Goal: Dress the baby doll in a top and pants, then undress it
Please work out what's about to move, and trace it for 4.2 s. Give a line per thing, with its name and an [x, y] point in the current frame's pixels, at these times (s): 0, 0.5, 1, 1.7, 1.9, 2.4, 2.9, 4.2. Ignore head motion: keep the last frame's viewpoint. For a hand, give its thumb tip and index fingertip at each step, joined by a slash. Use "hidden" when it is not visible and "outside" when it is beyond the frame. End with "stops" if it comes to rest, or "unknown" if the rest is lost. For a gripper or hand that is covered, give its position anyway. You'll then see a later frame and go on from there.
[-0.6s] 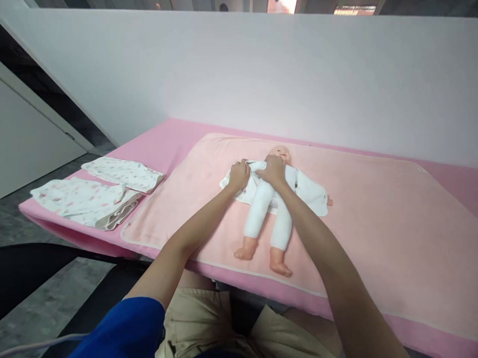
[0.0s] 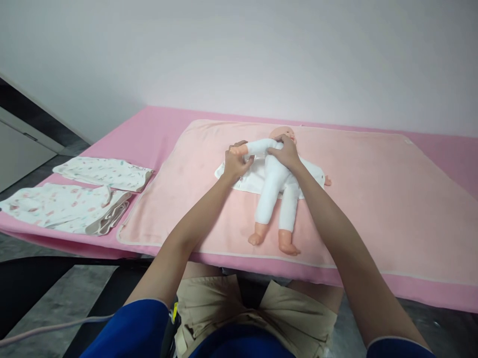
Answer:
baby doll with white cloth body: [280, 171] [276, 171] [273, 174] [267, 172] [263, 171] [270, 174] [270, 170] [430, 189]
white baby top with green print: [254, 178] [251, 176] [246, 171] [293, 182] [289, 179] [299, 187] stops
left hand: [252, 155]/[247, 145] [235, 142]/[225, 132] [294, 169]/[295, 164] [286, 158]/[283, 149] [273, 150]/[271, 143] [286, 159]/[287, 148] [245, 159]/[240, 153] [386, 169]/[370, 163]
right hand: [270, 150]/[273, 143] [296, 167]/[294, 157] [299, 171]/[297, 162] [313, 172]/[311, 167] [313, 172]/[310, 169] [305, 172]/[313, 156] [302, 161]/[306, 159] unknown

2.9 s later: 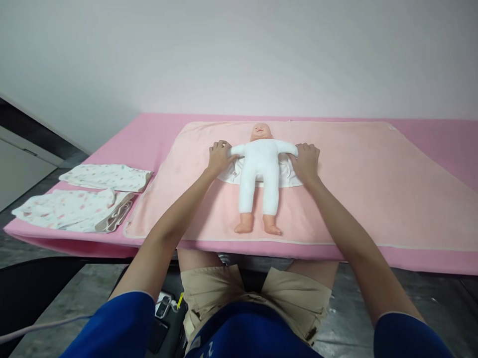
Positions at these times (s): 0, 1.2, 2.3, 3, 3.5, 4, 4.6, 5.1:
baby doll with white cloth body: [261, 163] [407, 168] stops
white baby top with green print: [284, 174] [284, 174] [255, 168] [250, 168] [250, 191] [254, 186] [259, 181] [275, 237]
left hand: [237, 154]/[232, 150] [368, 154]/[354, 150] [223, 164]/[219, 167] [233, 187]/[236, 182] [236, 172]/[241, 163] [251, 171]/[247, 167] [247, 156]/[250, 140] [270, 145]/[252, 123]

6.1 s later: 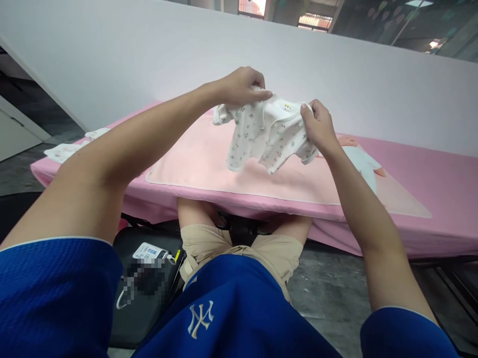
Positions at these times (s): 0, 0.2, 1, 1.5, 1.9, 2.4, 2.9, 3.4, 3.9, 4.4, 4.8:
white baby top with green print: [268, 132] [264, 138] [257, 142] [263, 133] [260, 134] [264, 131] [267, 133] [258, 146] [255, 139] [263, 127] [252, 134]
left hand: [272, 96]/[262, 97] [270, 92]/[261, 96] [292, 89]/[279, 86] [271, 106]/[262, 106] [263, 97]/[256, 101] [255, 107]/[244, 109] [264, 105]/[258, 105] [260, 118]/[257, 116] [278, 111]/[265, 115] [286, 90]/[270, 93] [285, 92]/[262, 94]
right hand: [302, 101]/[296, 113] [297, 103]/[291, 116] [257, 126]/[267, 126] [271, 113]/[282, 123] unknown

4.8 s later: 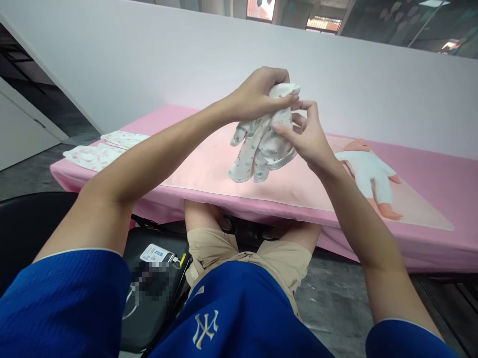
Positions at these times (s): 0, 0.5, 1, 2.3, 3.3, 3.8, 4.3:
white baby top with green print: [264, 139] [263, 140] [261, 147] [265, 152] [181, 146] [145, 145] [142, 143]
right hand: [271, 122]/[284, 111] [265, 138]/[265, 132] [267, 141]/[271, 122] [259, 144]/[263, 137] [178, 145]/[184, 153] [151, 147]/[162, 144] [155, 154]/[152, 144]

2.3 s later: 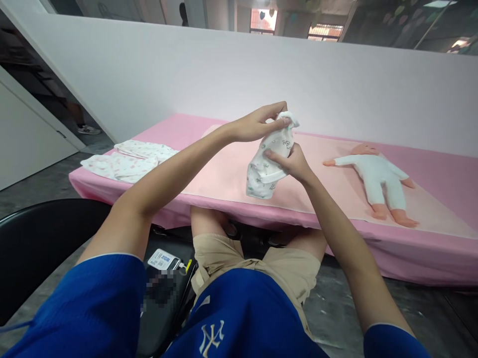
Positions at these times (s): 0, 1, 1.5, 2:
white baby top with green print: [270, 159] [189, 153] [154, 152] [152, 151]
right hand: [264, 151]/[267, 144] [186, 153]/[191, 160] [160, 155]/[170, 152] [164, 161]/[161, 152]

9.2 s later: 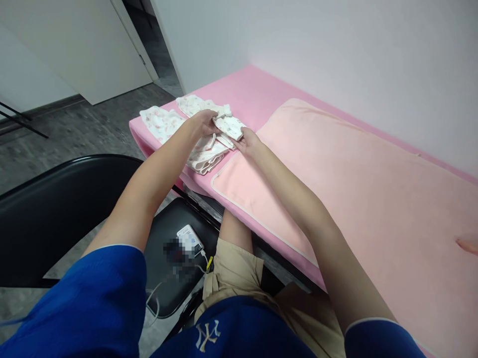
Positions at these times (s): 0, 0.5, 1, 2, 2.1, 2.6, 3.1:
white baby top with pink print: [196, 150] [196, 150] [196, 150] [191, 143] [191, 143] [423, 207] outside
left hand: [219, 114]/[225, 110] [218, 115]/[226, 112] [212, 101]/[204, 99] unknown

